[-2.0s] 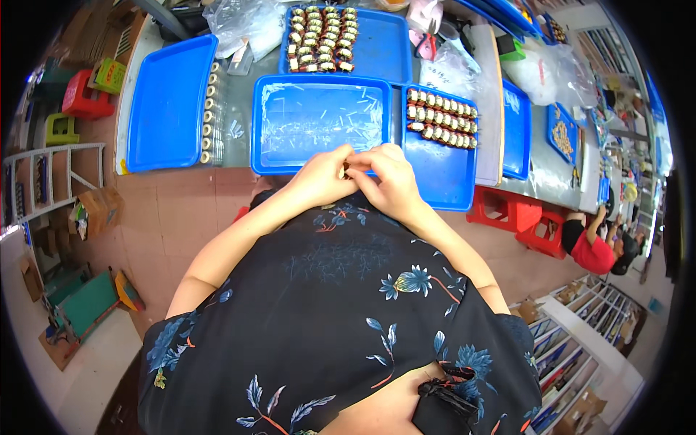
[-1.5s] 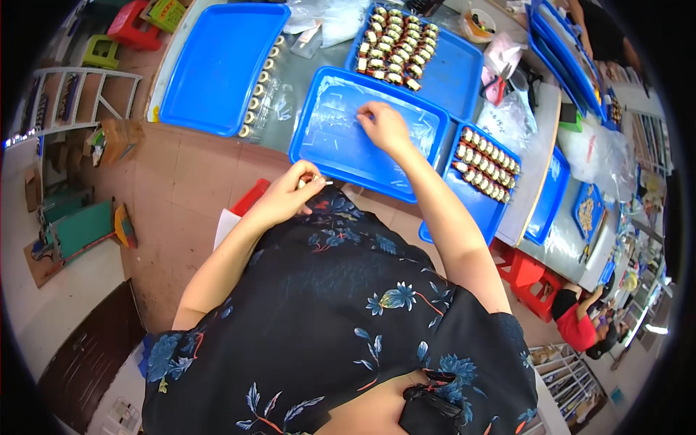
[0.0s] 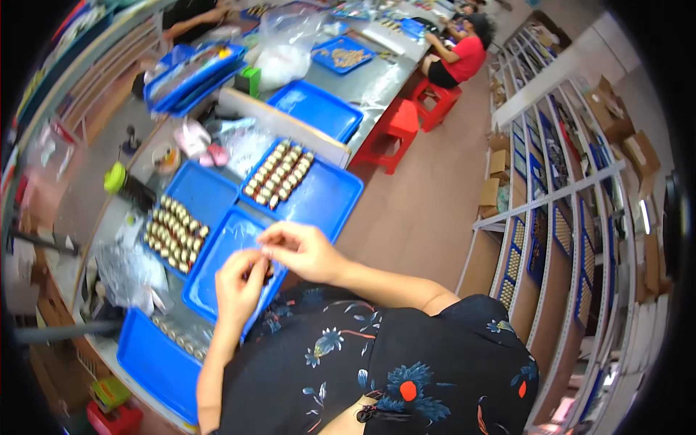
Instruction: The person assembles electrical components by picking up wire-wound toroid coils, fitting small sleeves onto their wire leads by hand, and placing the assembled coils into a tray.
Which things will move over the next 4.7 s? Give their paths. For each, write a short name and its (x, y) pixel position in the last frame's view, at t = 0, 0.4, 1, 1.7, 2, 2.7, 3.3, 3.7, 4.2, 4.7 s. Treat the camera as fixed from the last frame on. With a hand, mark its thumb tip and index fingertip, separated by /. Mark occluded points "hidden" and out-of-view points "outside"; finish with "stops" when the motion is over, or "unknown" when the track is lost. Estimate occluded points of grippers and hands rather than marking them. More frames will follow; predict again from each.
copper-wound toroid coil: (268, 272) (272, 260) (265, 275) (258, 279) (256, 275) (251, 277) (244, 271) (235, 278) (247, 272) (249, 278)
small clear sleeve: hidden (276, 238) (266, 252) (259, 256) (258, 254) (254, 256) (250, 259) (247, 261) (243, 264) (244, 273)
left hand: (264, 261)/(265, 261) (273, 246)/(274, 244) (265, 263)/(264, 258) (259, 267)/(258, 263) (258, 265)/(259, 262) (253, 266)/(253, 264) (262, 272)/(244, 254) (251, 277)/(235, 261) (269, 276)/(250, 261) (271, 282)/(254, 265)
right hand: (266, 252)/(261, 243) (281, 231)/(276, 221) (271, 246)/(268, 237) (265, 252)/(262, 245) (262, 249)/(259, 242) (258, 250)/(255, 243) (252, 257)/(250, 252) (246, 267)/(242, 264) (247, 257)/(243, 253) (248, 268)/(243, 262)

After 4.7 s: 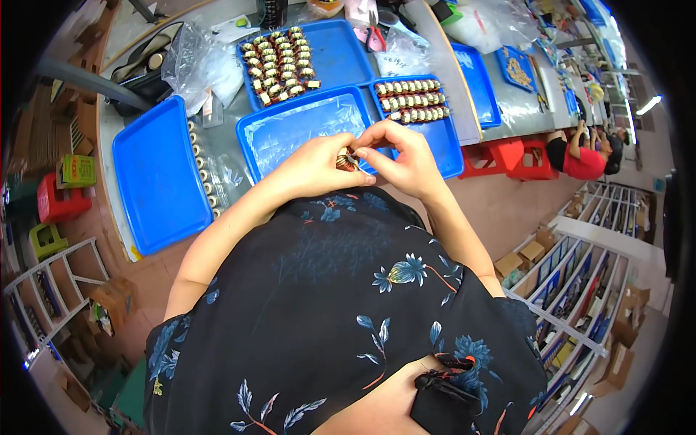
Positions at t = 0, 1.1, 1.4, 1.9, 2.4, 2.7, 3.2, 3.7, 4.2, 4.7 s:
copper-wound toroid coil: (346, 161) (352, 150) (354, 151) (352, 158) (350, 162) (348, 163) (340, 145) (328, 129) (338, 141) (351, 137)
small clear sleeve: (353, 153) (359, 156) (358, 164) (356, 173) (354, 174) (352, 174) hidden hidden hidden hidden
left hand: (371, 183)/(357, 154) (364, 170)/(369, 134) (350, 166)/(359, 139) (347, 177)/(354, 147) (346, 175)/(351, 150) (341, 172)/(349, 151) (339, 147)/(338, 131) (321, 122)/(319, 123) (335, 140)/(335, 137) (339, 147)/(344, 121)
right hand: (362, 152)/(362, 144) (363, 152)/(356, 133) (363, 166)/(364, 134) (359, 180)/(360, 141) (357, 176)/(357, 145) (355, 172)/(356, 144) (351, 139)/(342, 127) (337, 152)/(317, 138) (334, 142)/(322, 145) (341, 149)/(337, 140)

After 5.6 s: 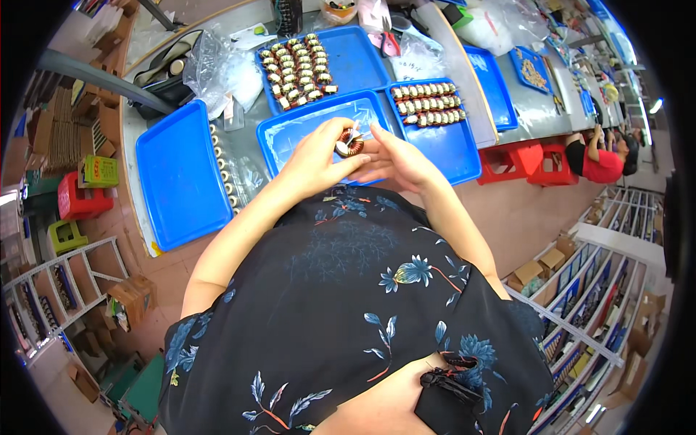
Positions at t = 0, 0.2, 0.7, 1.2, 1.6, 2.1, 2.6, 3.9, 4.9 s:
copper-wound toroid coil: (349, 142) (347, 145) (345, 153) (342, 151) (340, 150) (335, 150) (332, 141) (346, 153) (325, 182)
left hand: (363, 159)/(353, 125) (362, 160)/(350, 130) (360, 158)/(346, 140) (357, 156)/(343, 136) (358, 153)/(341, 134) (349, 149)/(336, 130) (353, 143)/(333, 125) (361, 158)/(348, 146) (341, 197)/(335, 188)
right hand: (370, 126)/(350, 152) (378, 123)/(369, 142) (364, 144)/(364, 147) (364, 140)/(364, 144) (360, 138)/(362, 145) (346, 160)/(350, 155) (366, 131)/(366, 116) (356, 143)/(359, 120) (328, 179)/(321, 164)

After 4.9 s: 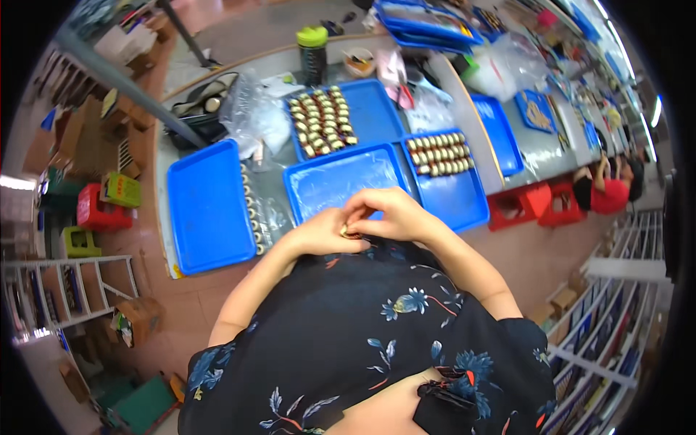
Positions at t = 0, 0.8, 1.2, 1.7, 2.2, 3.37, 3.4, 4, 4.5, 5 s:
copper-wound toroid coil: (350, 229) (312, 244) (297, 250) (291, 267) (283, 260) (302, 202) (303, 199) (313, 194) (345, 209) (344, 211)
left hand: (363, 244)/(359, 236) (356, 247)/(356, 230) (309, 251)/(303, 247) (303, 267)/(285, 256) (296, 260)/(283, 253) (289, 198)/(303, 199) (291, 195)/(304, 196) (300, 186)/(309, 188) (345, 205)/(348, 199) (350, 205)/(350, 202)
right hand: (354, 227)/(349, 213) (341, 235)/(337, 222) (342, 190)/(342, 187) (316, 184)/(317, 180) (317, 186)/(321, 181) (367, 187)/(361, 183) (371, 188)/(365, 184) (377, 197)/(372, 193) (362, 182)/(361, 169) (359, 189)/(357, 180)

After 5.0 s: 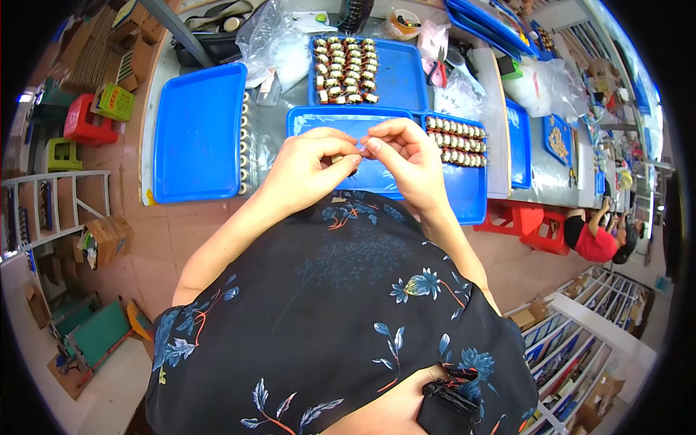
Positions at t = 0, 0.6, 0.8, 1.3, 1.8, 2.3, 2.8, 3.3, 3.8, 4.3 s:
copper-wound toroid coil: (346, 164) (336, 160) (336, 158) (341, 164) (347, 167) (354, 161) (346, 155) (344, 153) (359, 147) (357, 154)
small clear sleeve: (362, 145) (360, 148) (357, 150) (355, 160) hidden hidden hidden hidden (360, 161) (358, 171)
left hand: (355, 159)/(356, 156) (354, 160)/(355, 154) (353, 158)/(351, 151) (359, 181)/(355, 143) (359, 184)/(350, 157) (365, 172)/(360, 150) (352, 159)/(342, 147) (351, 157)/(343, 142) (348, 165)/(368, 129) (345, 176)/(355, 150)
right hand: (371, 145)/(371, 134) (370, 148)/(370, 142) (366, 151)/(369, 145) (364, 163)/(362, 153) (365, 165)/(363, 159) (365, 153)/(360, 145) (362, 159)/(361, 153) (353, 165)/(353, 158) (367, 158)/(366, 135) (362, 180)/(367, 139)

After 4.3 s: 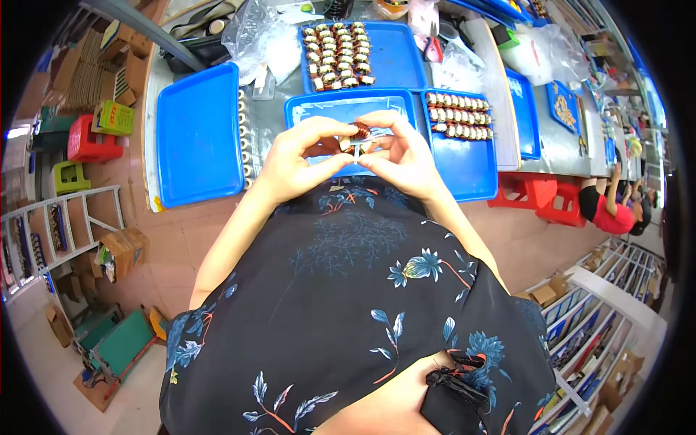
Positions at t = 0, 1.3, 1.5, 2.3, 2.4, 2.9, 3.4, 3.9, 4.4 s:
copper-wound toroid coil: (355, 136) (351, 146) (346, 134) (354, 130) (355, 132) (347, 134) (335, 129) (340, 137) (350, 146)
left hand: (345, 160)/(351, 132) (347, 156)/(348, 138) (347, 148)/(337, 109) (361, 140)/(356, 112) (362, 144)/(357, 116) (350, 143)/(348, 120) (322, 102)/(358, 132) (330, 107)/(354, 139) (362, 158)/(358, 136)
right hand: (363, 162)/(363, 120) (363, 159)/(359, 127) (366, 151)/(371, 111) (373, 133)/(375, 124) (376, 130)/(375, 122) (355, 112)/(362, 112) (361, 116)/(357, 119) (357, 136)/(362, 135) (362, 147)/(375, 149)

